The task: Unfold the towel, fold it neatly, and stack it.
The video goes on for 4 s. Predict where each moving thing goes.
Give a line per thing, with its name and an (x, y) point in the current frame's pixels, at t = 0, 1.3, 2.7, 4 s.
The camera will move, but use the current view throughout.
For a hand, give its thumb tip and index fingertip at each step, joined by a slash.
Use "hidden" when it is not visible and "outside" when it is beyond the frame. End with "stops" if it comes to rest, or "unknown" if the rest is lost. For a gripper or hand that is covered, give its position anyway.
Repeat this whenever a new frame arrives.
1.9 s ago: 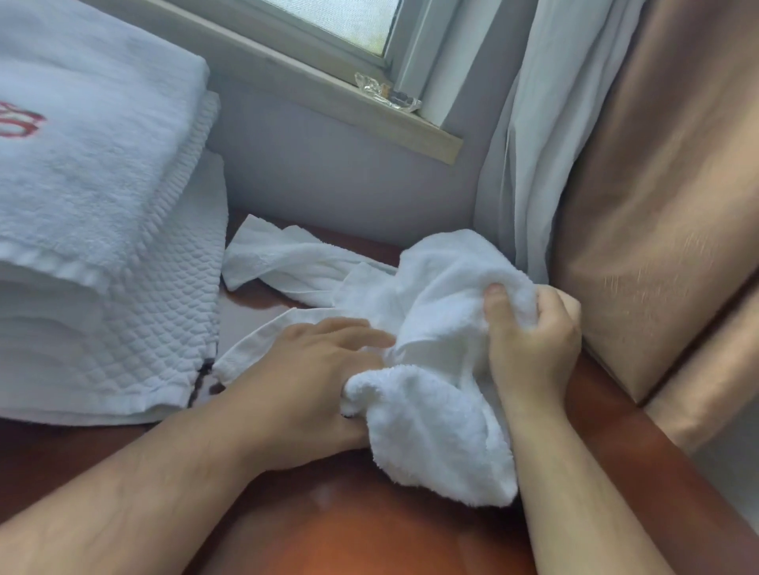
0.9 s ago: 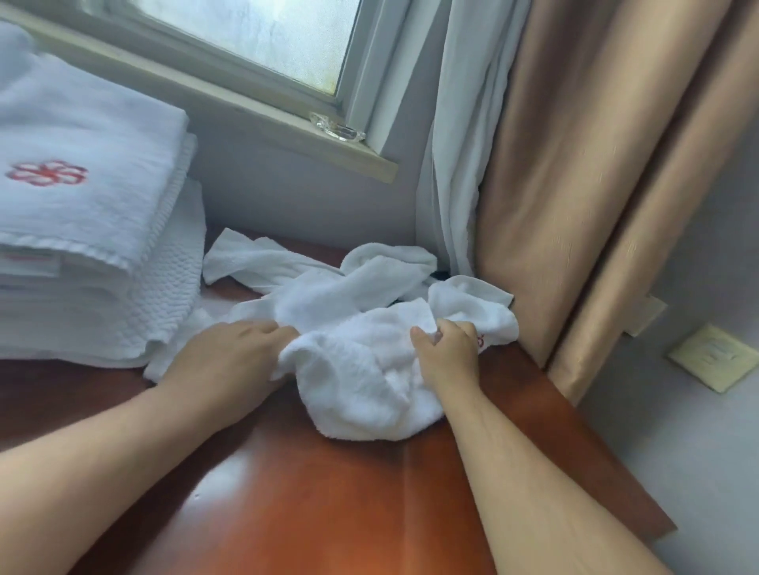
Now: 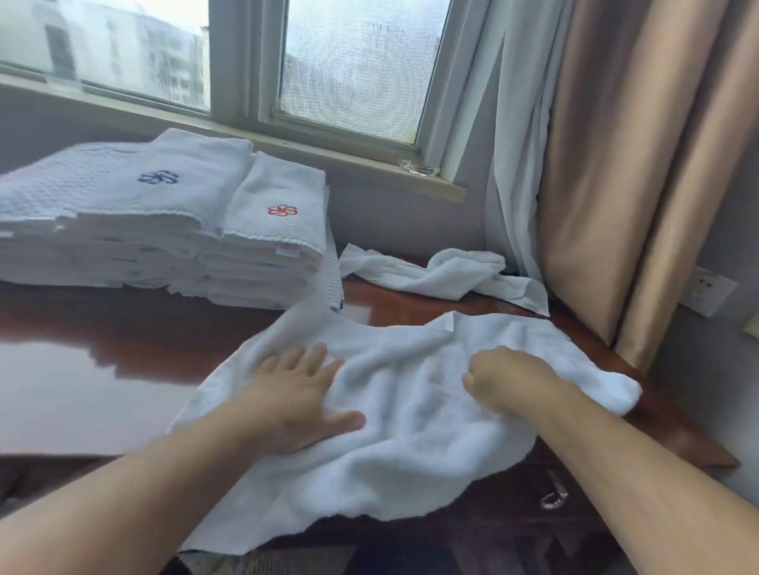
white towel with red flower emblem: (397, 409) (407, 441) (333, 411) (324, 413)
left hand: (361, 415)/(341, 357) (432, 384)/(424, 351) (265, 353)/(273, 335) (201, 315)/(198, 335)
right hand: (476, 371)/(481, 389) (553, 394)/(581, 418) (337, 340)/(342, 342) (282, 364)/(276, 352)

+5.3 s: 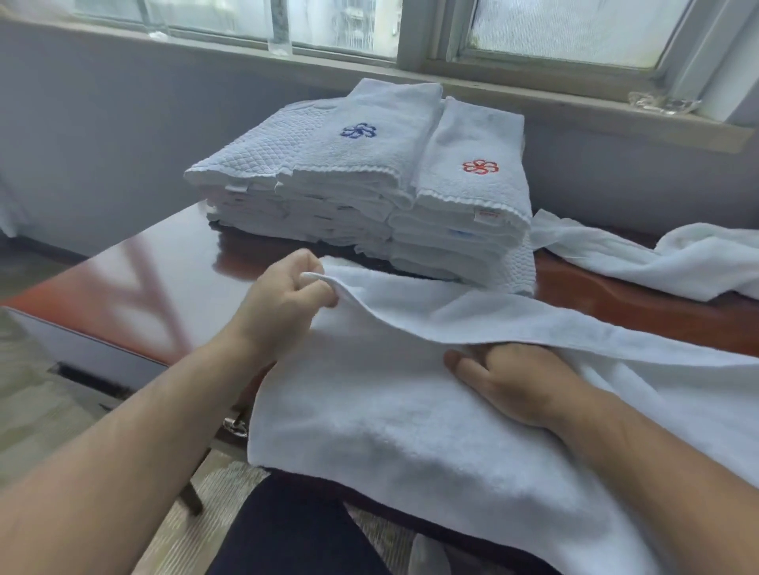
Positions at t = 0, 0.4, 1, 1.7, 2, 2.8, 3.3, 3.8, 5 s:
white towel with red flower emblem: (486, 415) (494, 416) (579, 448) (590, 447) (601, 441) (595, 452) (586, 464) (596, 459) (560, 408)
left hand: (327, 290)/(320, 292) (418, 338)/(413, 297) (649, 362)/(635, 327) (604, 341)/(621, 342) (618, 322)/(631, 316) (612, 378)/(634, 376) (685, 435)/(669, 431) (639, 408)/(650, 394) (292, 313)/(346, 316)
right hand: (449, 352)/(458, 332) (480, 360)/(467, 340) outside/(732, 409) outside outside outside outside (752, 399)/outside (425, 372)/(423, 326)

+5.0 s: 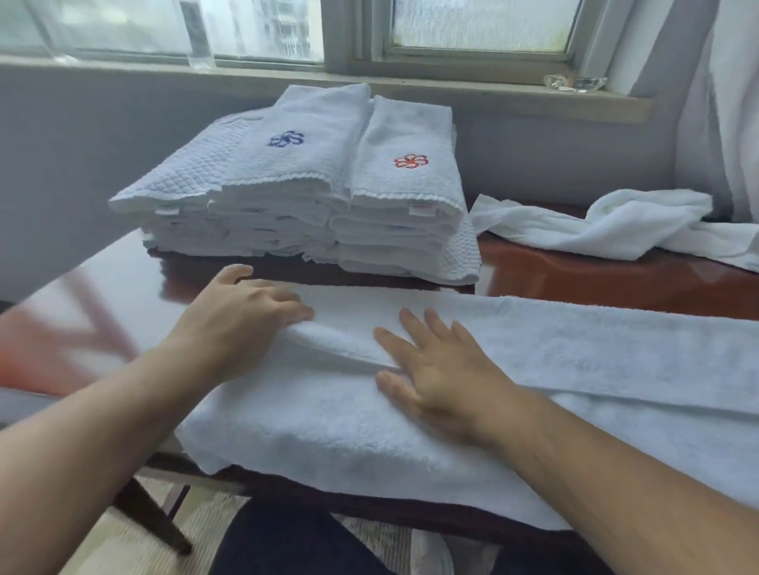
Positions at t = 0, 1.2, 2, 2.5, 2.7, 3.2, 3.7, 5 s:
white towel with red flower emblem: (510, 379) (484, 401) (522, 424) (635, 388) (520, 389) (469, 352) (432, 339) (543, 370)
left hand: (241, 330)/(299, 325) (289, 386)/(303, 385) (271, 471)/(288, 390) (303, 383)/(285, 334) (277, 310)/(289, 280) (350, 297)/(360, 276) (564, 345)/(561, 303) (618, 296)/(585, 301)
right hand: (380, 367)/(374, 323) (345, 393)/(379, 406) (429, 470)/(374, 423) (488, 363)/(490, 356) (474, 301)/(489, 314) (440, 291)/(448, 295) (656, 404)/(648, 356) outside

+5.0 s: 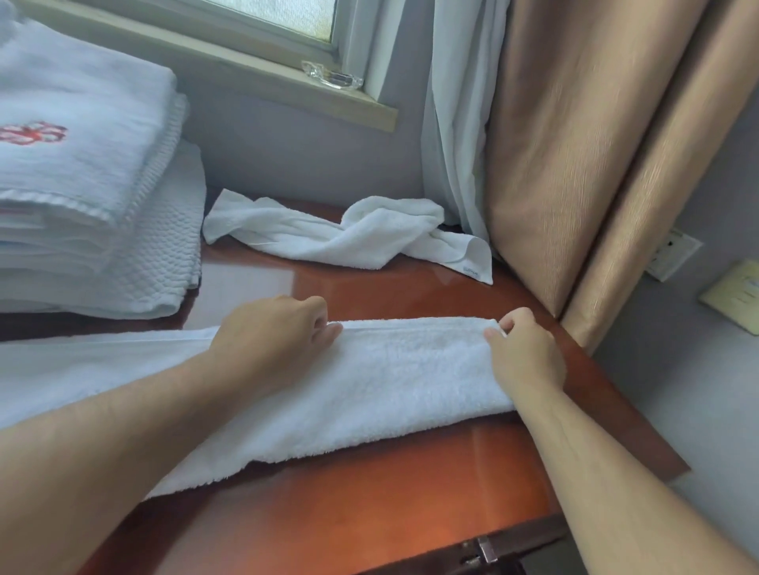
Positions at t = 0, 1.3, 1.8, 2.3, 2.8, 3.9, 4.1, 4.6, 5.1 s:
white towel with red flower emblem: (273, 409) (98, 396) (169, 386) (138, 389) (122, 390) (142, 378) (127, 383) (137, 380) (97, 386)
left hand: (339, 319)/(313, 324) outside outside outside outside outside outside outside outside
right hand: (495, 324)/(504, 329) (136, 394)/(164, 332) outside outside outside outside outside outside outside

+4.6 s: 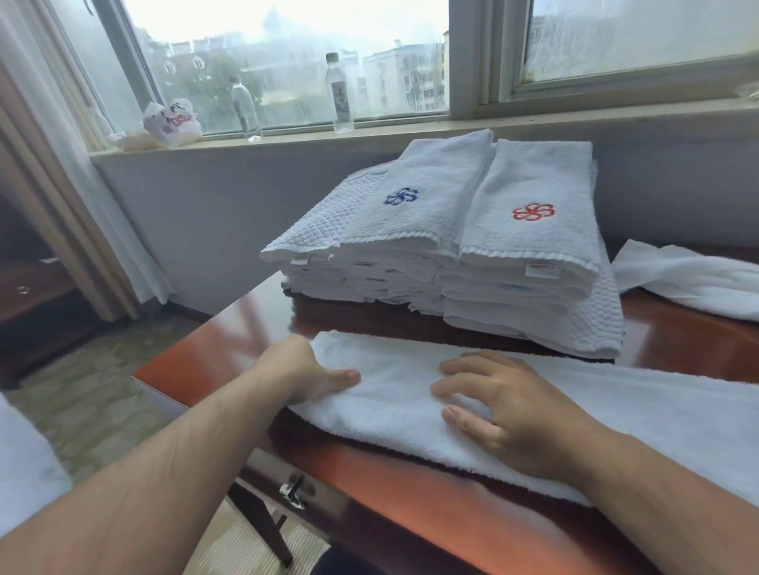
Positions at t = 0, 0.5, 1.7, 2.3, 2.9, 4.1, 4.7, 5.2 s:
white towel with red flower emblem: (611, 415) (629, 414) (646, 444) outside (723, 449) outside outside outside
left hand: (356, 371)/(304, 374) (397, 310)/(412, 313) (469, 319)/(496, 305) outside (616, 400)/(630, 359) outside/(756, 344) outside outside
right hand: (440, 409)/(425, 388) (489, 310)/(431, 358) (608, 336)/(581, 327) outside outside outside outside outside

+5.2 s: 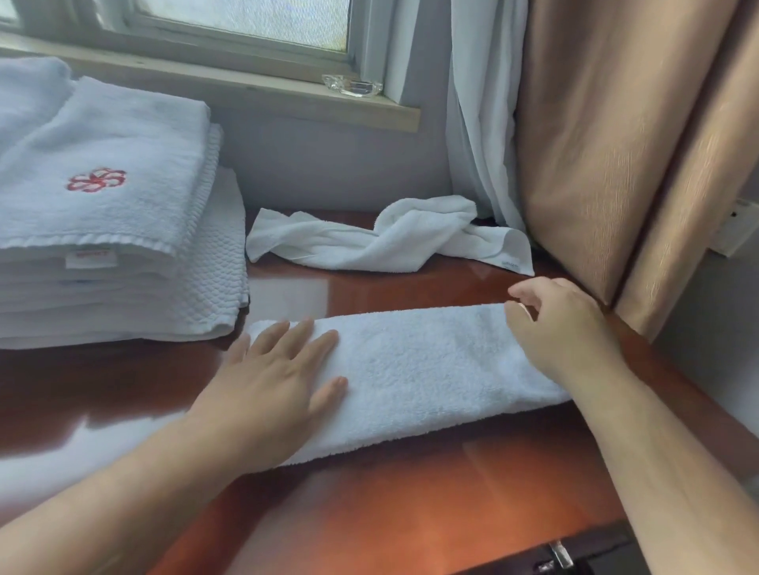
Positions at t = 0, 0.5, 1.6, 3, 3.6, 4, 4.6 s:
white towel with red flower emblem: (403, 373) (388, 377) outside outside outside outside outside
left hand: (340, 373)/(333, 321) (257, 331)/(236, 307) outside outside outside outside outside
right hand: (513, 302)/(509, 290) (434, 344)/(436, 317) outside outside outside outside outside

